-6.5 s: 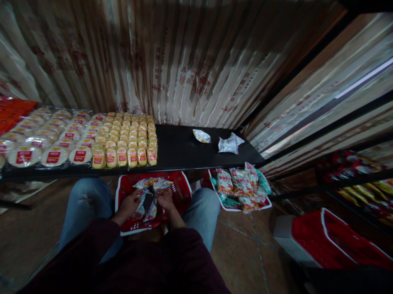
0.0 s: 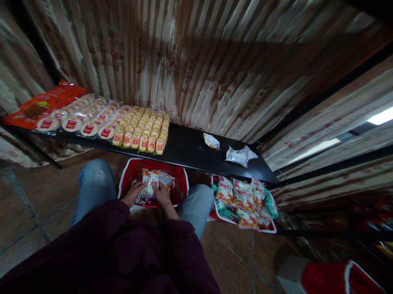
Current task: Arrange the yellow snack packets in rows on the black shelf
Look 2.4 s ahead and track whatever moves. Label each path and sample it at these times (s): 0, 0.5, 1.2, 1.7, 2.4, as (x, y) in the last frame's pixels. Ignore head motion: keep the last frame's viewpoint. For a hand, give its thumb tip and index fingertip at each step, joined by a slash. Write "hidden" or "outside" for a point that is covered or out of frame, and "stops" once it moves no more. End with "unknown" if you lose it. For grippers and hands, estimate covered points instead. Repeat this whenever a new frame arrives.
left hand: (148, 182)/(148, 184) (148, 185)/(146, 185) (142, 184)/(140, 179) (144, 181)/(143, 178) (148, 183)/(145, 181)
right hand: (153, 183)/(153, 184) (156, 182)/(157, 181) (160, 180)/(162, 178) unknown

